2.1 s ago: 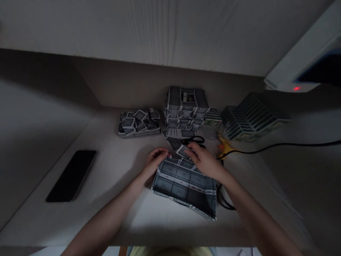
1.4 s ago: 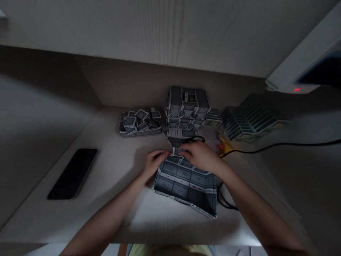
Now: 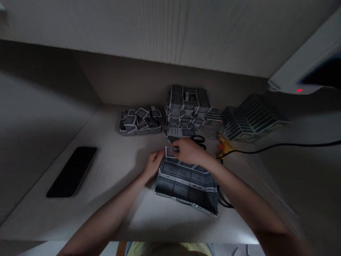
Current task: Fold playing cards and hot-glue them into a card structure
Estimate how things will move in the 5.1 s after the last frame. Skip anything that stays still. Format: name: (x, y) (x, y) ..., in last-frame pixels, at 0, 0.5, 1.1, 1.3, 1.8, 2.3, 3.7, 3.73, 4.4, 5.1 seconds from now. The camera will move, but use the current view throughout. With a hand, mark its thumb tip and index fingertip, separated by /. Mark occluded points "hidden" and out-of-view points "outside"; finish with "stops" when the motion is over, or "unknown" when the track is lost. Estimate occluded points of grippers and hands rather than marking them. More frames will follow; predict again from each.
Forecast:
folded playing card: (171, 151) (169, 152) (166, 155) (166, 155) hidden hidden (173, 158) (173, 158) (176, 157) (180, 155)
left hand: (165, 149)/(164, 161) (169, 161)/(171, 158) (168, 161)/(168, 163) (168, 161)/(168, 163) (167, 160)/(168, 163) (165, 168)/(173, 158) (167, 170)/(175, 156) (168, 170)/(175, 155) (181, 158)/(185, 155) (177, 160)/(182, 157)
right hand: (172, 153)/(174, 154) (172, 154)/(174, 154) (169, 154)/(169, 155) (170, 155)/(169, 154) (170, 154)/(167, 156) (170, 157)/(168, 157) (180, 157)/(173, 156) (180, 157)/(173, 157) (186, 158)/(182, 157) (186, 158)/(183, 158)

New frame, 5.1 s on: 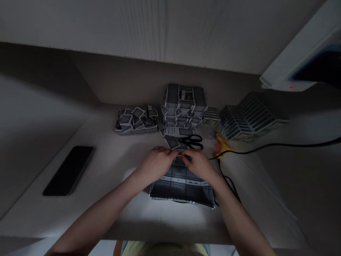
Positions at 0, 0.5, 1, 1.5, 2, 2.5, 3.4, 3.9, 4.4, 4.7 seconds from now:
open box structure of playing cards: (182, 182) (183, 183) (183, 184) (183, 184) (183, 185) (184, 184) (187, 188) stops
left hand: (172, 160)/(177, 157) (174, 152)/(177, 153) (170, 157)/(176, 157) (167, 159)/(174, 160) (171, 159)/(174, 161) (165, 155)/(164, 157) (171, 156)/(172, 160) stops

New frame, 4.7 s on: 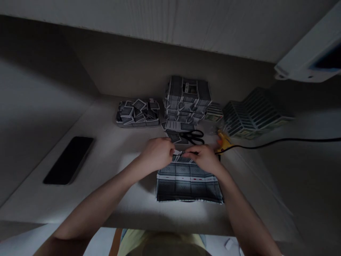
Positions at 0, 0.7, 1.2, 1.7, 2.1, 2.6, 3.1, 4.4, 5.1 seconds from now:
folded playing card: (177, 153) (177, 153) (178, 153) (178, 152) (177, 153) (177, 152) (178, 153) (172, 148) (172, 147)
left hand: (173, 151)/(173, 155) (173, 151)/(175, 154) (177, 154)/(179, 153) (174, 149)/(176, 154) (172, 154)/(173, 155) (172, 151)/(173, 155) (176, 154)/(178, 153) (167, 153)/(164, 158) (164, 151)/(165, 158)
right hand: (184, 155)/(183, 156) (183, 155)/(182, 156) (183, 154)/(181, 155) (183, 154)/(181, 155) (183, 154)/(182, 155) (183, 155)/(181, 153) (183, 155)/(180, 154) (177, 149)/(176, 149) (178, 148)/(177, 148)

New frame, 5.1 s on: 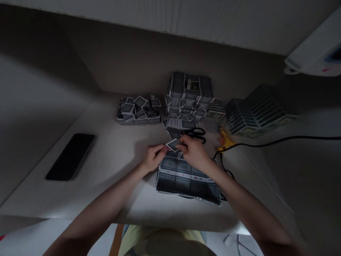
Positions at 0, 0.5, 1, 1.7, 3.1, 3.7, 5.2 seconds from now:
folded playing card: (173, 145) (173, 145) (173, 144) (172, 147) (172, 154) (177, 152) (182, 153)
left hand: (166, 149)/(166, 155) (166, 149)/(169, 153) (166, 149)/(169, 153) (166, 152)/(162, 159) (171, 161)/(177, 151) (173, 157)/(180, 150) (177, 155)/(180, 159)
right hand: (179, 146)/(178, 146) (179, 145)/(179, 145) (179, 145)/(179, 145) (179, 148)/(174, 149) (176, 152)/(171, 151) (186, 151)/(182, 141) (186, 156)/(188, 159)

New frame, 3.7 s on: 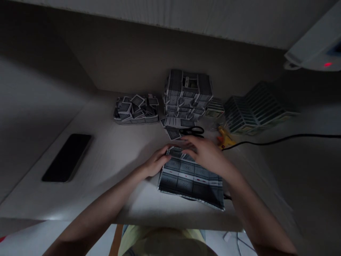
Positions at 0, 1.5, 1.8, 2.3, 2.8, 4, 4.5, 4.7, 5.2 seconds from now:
open box structure of playing cards: (191, 180) (188, 178) (188, 177) (188, 178) (189, 179) (187, 183) (186, 184) stops
folded playing card: (175, 151) (180, 152) (179, 152) (179, 154) (169, 154) (170, 152) (170, 151) (171, 152) (168, 155)
left hand: (171, 157)/(178, 149) (175, 154)/(178, 158) (175, 151)/(177, 157) (178, 150)/(179, 155) (169, 160)/(173, 134) (164, 158)/(172, 146) (162, 159)/(171, 145) (165, 160)/(172, 146) (169, 158)/(170, 143)
right hand: (184, 151)/(180, 140) (184, 155)/(186, 158) (184, 155)/(186, 159) (185, 154)/(185, 157) (172, 152)/(166, 149) (174, 153)/(176, 153) (180, 153)/(178, 155) (179, 155)/(175, 154) (172, 153)/(170, 153)

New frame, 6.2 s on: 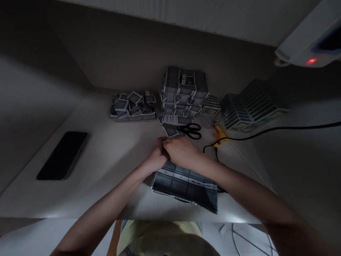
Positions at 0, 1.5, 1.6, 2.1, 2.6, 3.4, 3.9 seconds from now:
open box structure of playing cards: (185, 181) (182, 171) stops
folded playing card: hidden (163, 145) (163, 145) (167, 147) (172, 148) stops
left hand: (169, 155)/(170, 139) (160, 148)/(166, 139) (160, 148)/(166, 139) (166, 149)/(171, 146) (167, 149)/(168, 149) (167, 150)/(169, 147) (167, 152)/(168, 148)

